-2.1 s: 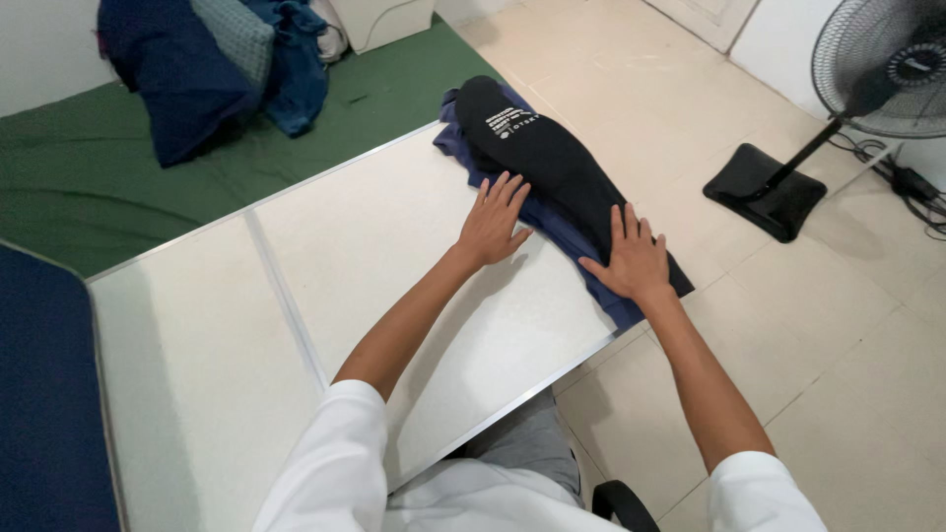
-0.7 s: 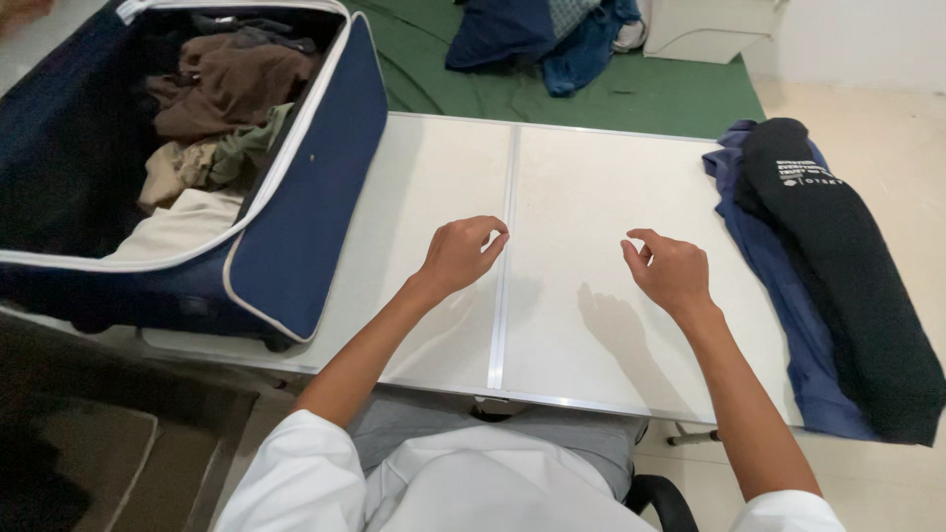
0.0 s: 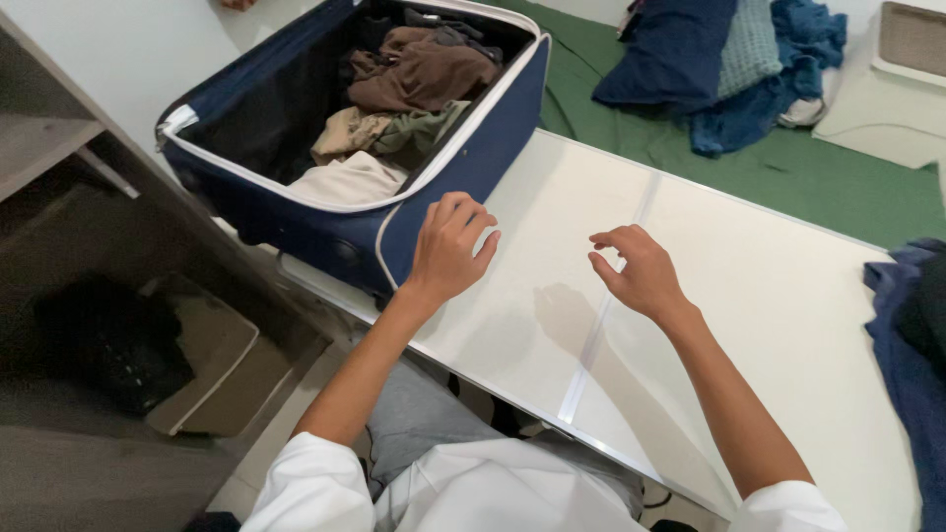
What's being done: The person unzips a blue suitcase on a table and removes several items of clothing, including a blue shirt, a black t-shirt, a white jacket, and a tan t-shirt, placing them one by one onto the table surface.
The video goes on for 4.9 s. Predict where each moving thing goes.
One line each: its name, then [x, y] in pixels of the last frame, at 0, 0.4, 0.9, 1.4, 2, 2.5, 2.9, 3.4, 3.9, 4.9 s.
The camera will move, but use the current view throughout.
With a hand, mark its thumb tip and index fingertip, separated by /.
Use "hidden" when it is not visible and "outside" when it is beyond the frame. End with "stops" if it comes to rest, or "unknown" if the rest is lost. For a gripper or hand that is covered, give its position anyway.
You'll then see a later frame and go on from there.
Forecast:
off-white jacket: [349, 180] [349, 180] [350, 188] [370, 184] [352, 144] [366, 130] [360, 141] [343, 153] [358, 128] [352, 142]
left hand: [495, 236]/[493, 227] [382, 185]/[376, 182] [323, 212]/[318, 173] [318, 196]/[324, 158] [312, 88]/[313, 78] [331, 168]/[299, 74] [308, 114]/[301, 94] [303, 101]/[303, 78] [323, 127]/[307, 62] [306, 116]/[318, 94]
right hand: [595, 257]/[595, 245] [484, 200]/[478, 186] [375, 183]/[369, 162] [368, 181]/[362, 170] [368, 73]/[366, 69] [383, 58]/[354, 47] [394, 85]/[389, 79] [352, 133]/[329, 110] [380, 90]/[359, 72] [336, 107]/[329, 108]

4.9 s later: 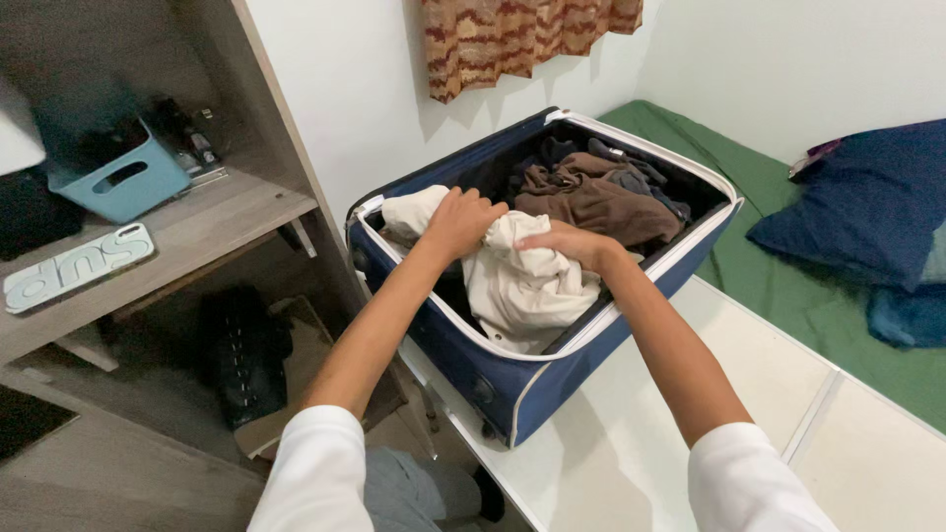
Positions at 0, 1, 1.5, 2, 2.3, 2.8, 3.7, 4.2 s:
off-white jacket: [517, 270] [507, 257] [503, 254] [496, 241] [492, 242] [501, 233] [603, 238] [657, 326]
left hand: [479, 231]/[498, 216] [474, 188]/[473, 166] [448, 163]/[448, 154] [425, 159]/[424, 154] [401, 159]/[402, 154] [388, 158]/[389, 153] [503, 206]/[497, 186] [561, 214]/[551, 198]
right hand: [520, 244]/[507, 235] [548, 238]/[525, 242] [565, 251]/[512, 250] [569, 258]/[512, 257] [574, 298]/[526, 278] [566, 273]/[543, 229] [729, 272]/[690, 199] [772, 409]/[708, 335]

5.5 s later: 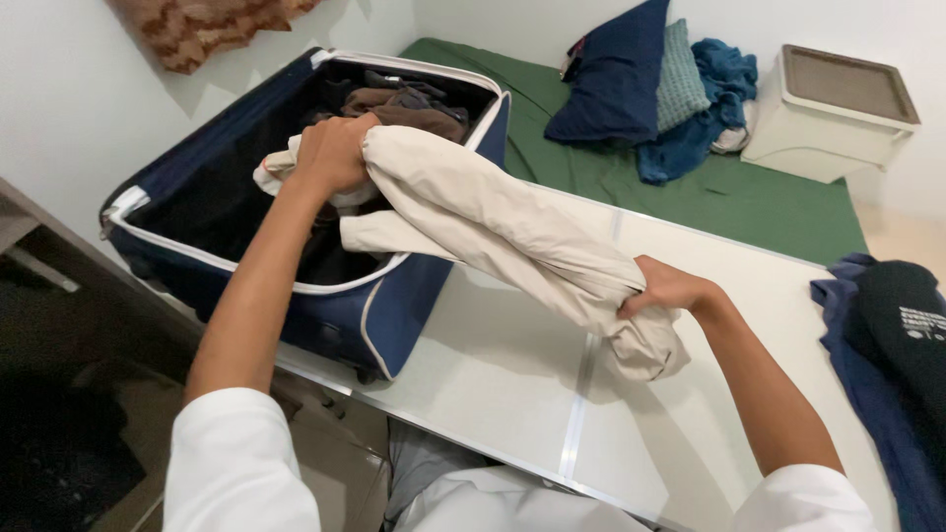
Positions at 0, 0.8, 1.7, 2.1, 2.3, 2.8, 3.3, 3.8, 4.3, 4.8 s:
off-white jacket: [491, 225] [531, 263] [603, 302] [619, 342] [621, 340] [613, 347] [641, 357] [700, 356] [733, 344] [748, 364]
left hand: [377, 157]/[371, 138] [423, 235]/[434, 184] [511, 247]/[526, 216] [541, 305]/[551, 268] [524, 338]/[537, 285] [681, 335]/[680, 257] [795, 359]/[807, 335] [819, 280]/[822, 272] [830, 195]/[823, 213] [749, 185]/[742, 195]
right hand: [624, 318]/[603, 286] [656, 331]/[636, 304] [743, 377]/[737, 321] [745, 418]/[775, 355] [757, 402]/[783, 352] [789, 372]/[795, 352] [829, 331]/[874, 295] [800, 373]/[755, 344] [775, 369]/[732, 326] [800, 414]/[747, 376]

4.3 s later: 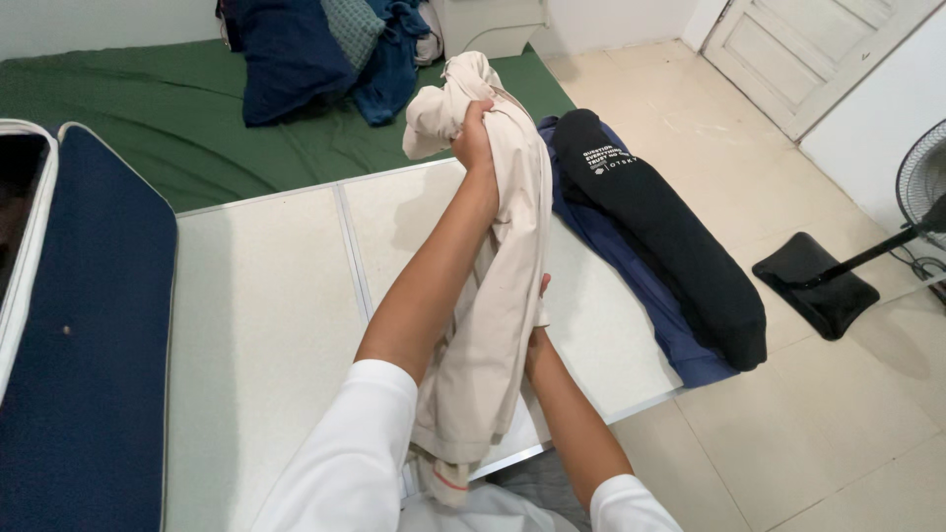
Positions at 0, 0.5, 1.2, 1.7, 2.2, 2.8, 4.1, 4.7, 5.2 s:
off-white jacket: [495, 273] [517, 284] [576, 280] [620, 243] [671, 193] [657, 187] [652, 193] [663, 207] [663, 207]
left hand: [485, 102]/[493, 116] [421, 124]/[427, 132] [464, 158]/[458, 152] [506, 126]/[504, 122] [571, 89]/[562, 80] [576, 126]/[512, 119] [611, 146]/[622, 122] [643, 180]/[638, 155] [644, 183]/[639, 157]
right hand: [529, 280]/[488, 257] [565, 305]/[520, 294] [646, 313]/[629, 291] [714, 276]/[701, 263] [733, 237]/[721, 220] [708, 251]/[700, 206] [634, 246]/[685, 214] [655, 260]/[691, 228] [641, 249]/[688, 222]

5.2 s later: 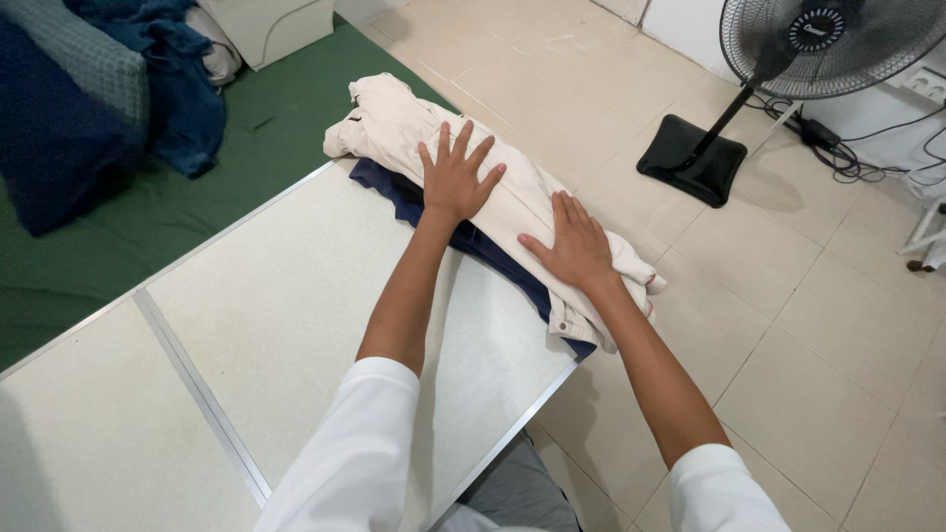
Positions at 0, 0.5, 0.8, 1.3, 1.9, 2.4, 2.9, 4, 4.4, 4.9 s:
left hand: [503, 167]/[491, 138] [508, 167]/[493, 131] [494, 197]/[481, 156] [448, 282]/[437, 266] [336, 410]/[333, 411] outside outside outside outside outside
right hand: [522, 239]/[559, 192] [543, 252]/[575, 205] [538, 244]/[568, 197] [526, 266]/[545, 217] [479, 332]/[479, 326] [392, 368]/[395, 361] [255, 460]/[256, 451] outside outside outside

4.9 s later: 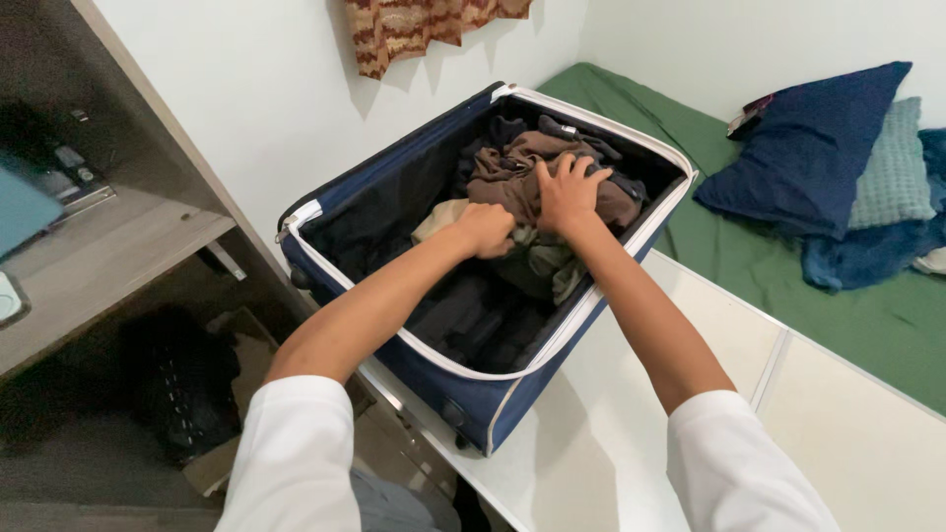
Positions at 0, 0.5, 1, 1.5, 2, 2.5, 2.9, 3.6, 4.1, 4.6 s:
tan t-shirt: [455, 225] [458, 226] [468, 237] [475, 254] [472, 234] [473, 210] [497, 241] [492, 235] [495, 220] [507, 220]
left hand: [509, 247]/[500, 236] [471, 261]/[482, 241] [493, 221]/[490, 213] [512, 220]/[495, 187] [490, 203]/[496, 202] [443, 158]/[443, 168] [484, 235]/[487, 201] [475, 211]/[485, 209] [471, 198]/[485, 190] [462, 224]/[476, 204]
right hand: [543, 218]/[543, 158] [539, 225]/[547, 162] [507, 228]/[506, 200] [525, 211]/[518, 193] [512, 212]/[510, 182] [508, 234]/[510, 210] [531, 192]/[516, 187] [505, 266]/[492, 224] [530, 231]/[509, 200] [549, 221]/[519, 188]

